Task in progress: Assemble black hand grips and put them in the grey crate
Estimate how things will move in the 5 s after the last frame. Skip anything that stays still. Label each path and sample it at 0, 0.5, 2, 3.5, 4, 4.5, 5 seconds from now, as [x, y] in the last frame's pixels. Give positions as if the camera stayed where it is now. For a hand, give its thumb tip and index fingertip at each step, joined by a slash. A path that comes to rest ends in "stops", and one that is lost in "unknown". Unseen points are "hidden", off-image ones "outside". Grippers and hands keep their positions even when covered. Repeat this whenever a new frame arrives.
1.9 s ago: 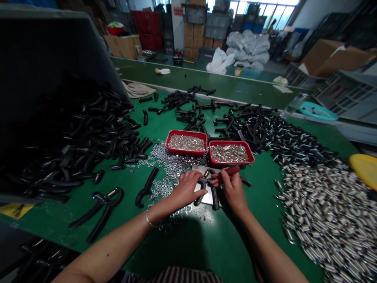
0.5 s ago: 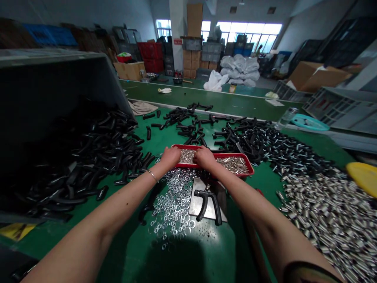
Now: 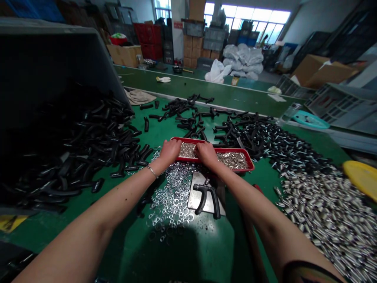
wooden-handled claw hammer: [251, 237] [251, 237] [251, 237] [251, 237] [287, 269] [250, 231] [261, 230]
left hand: [178, 145]/[179, 146] [178, 168]/[178, 167] [207, 187]/[205, 187] [207, 188]/[206, 188] [208, 198]/[203, 185] [202, 191]/[202, 183] [181, 147]/[181, 149]
right hand: [195, 151]/[196, 150] [219, 181]/[218, 184] [212, 188]/[212, 190] [230, 195]/[226, 190] [254, 220]/[247, 221] [241, 219]/[237, 212] [248, 222]/[243, 218]

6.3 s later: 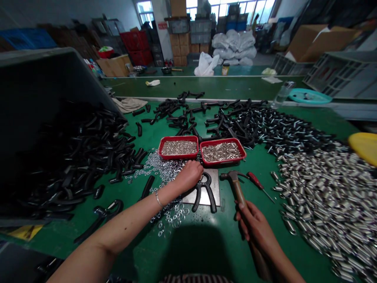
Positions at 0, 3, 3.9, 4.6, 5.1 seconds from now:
wooden-handled claw hammer: [244, 211] [254, 202] stops
black hand grip: [204, 191] hidden [107, 218] stops
steel coil spring: hidden [270, 168] [203, 195] [227, 188] [229, 185]
right hand: [240, 204]/[236, 203] [267, 168]/[270, 168] [208, 194]/[208, 195] [226, 193]/[227, 187] [226, 185]/[229, 181]

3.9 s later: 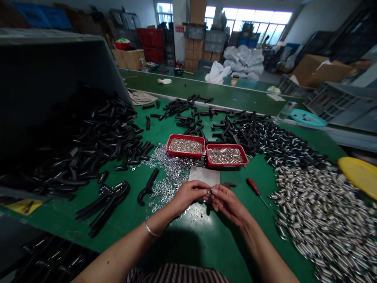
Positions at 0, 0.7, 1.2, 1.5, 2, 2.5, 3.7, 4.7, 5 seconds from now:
steel coil spring: [210, 192] [232, 188] [233, 186] [233, 191] [226, 191] [224, 190] [188, 167] [198, 170] [204, 173]
black slotted grip handle: hidden hidden [141, 154] [129, 140] [170, 156] [208, 194] [192, 179] [203, 187] [207, 192]
left hand: [210, 191]/[211, 188] [146, 156]/[149, 158] [145, 159]/[149, 155] [132, 140]/[128, 137] [163, 142]/[172, 144] [221, 196]/[214, 186] [194, 167]/[196, 169] [208, 170]/[206, 174] [212, 173]/[211, 177]
right hand: [215, 191]/[214, 192] [232, 192]/[231, 187] [231, 185]/[233, 183] [231, 191]/[232, 189] [224, 191]/[225, 189] [222, 190]/[222, 187] [204, 173]/[202, 171] [237, 184]/[232, 176] [276, 163]/[272, 162]

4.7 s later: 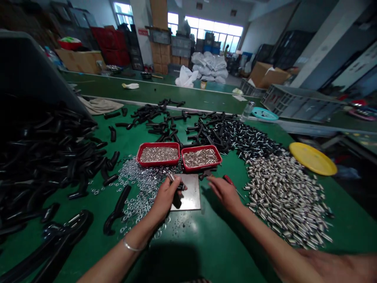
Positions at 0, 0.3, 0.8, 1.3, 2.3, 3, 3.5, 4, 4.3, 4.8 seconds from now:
steel coil spring: [171, 178] [178, 181] [174, 179] [172, 185] [172, 183] [179, 181] [175, 184] [183, 192] [186, 189] [190, 184]
black slotted grip handle: [178, 196] [183, 201] [183, 199] [178, 208] [179, 199] [184, 208] [185, 200] [188, 214] [184, 204] [179, 191]
black-knobbed adjusting screw: hidden [241, 155] [203, 176] [189, 196] [184, 195] hidden hidden hidden hidden hidden
left hand: [181, 177]/[181, 181] [186, 179]/[187, 183] [183, 178]/[184, 182] [181, 183]/[183, 187] [179, 184]/[179, 188] [183, 184]/[185, 183] [182, 185]/[184, 186] [185, 190]/[186, 191] [190, 190]/[190, 190] [191, 160]/[192, 162]
right hand: [212, 184]/[208, 177] [244, 157]/[241, 156] [209, 174]/[210, 166] [191, 201]/[190, 197] [183, 197]/[185, 204] [186, 192]/[184, 206] [186, 198]/[186, 196] [190, 197]/[190, 204] [192, 201]/[189, 211] [227, 194]/[224, 192]

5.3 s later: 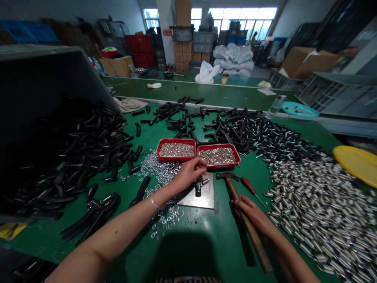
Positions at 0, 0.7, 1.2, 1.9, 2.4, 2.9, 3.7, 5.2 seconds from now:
wooden-handled claw hammer: [244, 217] [235, 220] [240, 204] [235, 199] [240, 201] stops
steel coil spring: [205, 182] [205, 182] [205, 181] [206, 185] [222, 194] [218, 189] [208, 185] [197, 183]
black slotted grip handle: [194, 187] [194, 188] [196, 189] [194, 189] [210, 200] [204, 199] [203, 213] [189, 199]
black hooked grip handle: hidden hidden hidden hidden hidden [176, 128] [188, 201] [185, 187]
left hand: [210, 168]/[211, 165] [197, 180]/[198, 180] [201, 184]/[201, 180] [202, 192]/[196, 173] [185, 148]/[187, 145] [179, 132]/[176, 131] [195, 185]/[200, 192] [202, 156]/[201, 157]
right hand: [233, 198]/[232, 203] [228, 200]/[225, 207] [233, 205]/[234, 207] [226, 195]/[225, 189] [221, 199]/[220, 191] [216, 186]/[212, 187] [206, 188]/[207, 191] [215, 157]/[217, 158]

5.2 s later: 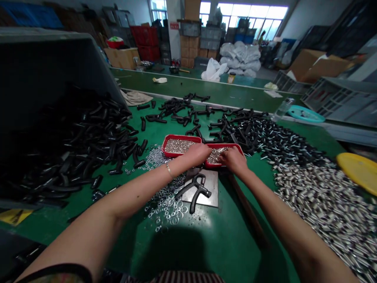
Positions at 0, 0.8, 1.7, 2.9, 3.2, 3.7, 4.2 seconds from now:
wooden-handled claw hammer: [246, 206] [246, 206] [246, 206] [236, 197] [235, 197] [237, 208] [242, 202]
steel coil spring: [202, 181] [202, 181] [205, 185] [205, 187] [204, 187] [204, 187] [210, 184]
black slotted grip handle: [197, 197] [197, 197] [197, 197] [194, 199] [192, 198] [197, 199] [204, 191]
black hooked grip handle: [190, 185] [190, 185] [190, 185] [197, 183] [197, 182] [198, 181] [201, 181]
left hand: [208, 155]/[207, 156] [213, 153]/[212, 154] [189, 170]/[191, 170] [202, 185]/[199, 189] [200, 184]/[197, 186] [200, 185]/[197, 188] [206, 195]/[202, 171]
right hand: [221, 157]/[223, 159] [225, 152]/[223, 154] [212, 180]/[211, 185] [232, 202]/[225, 190] [233, 202]/[226, 191] [233, 207]/[230, 198] [237, 206]/[232, 188]

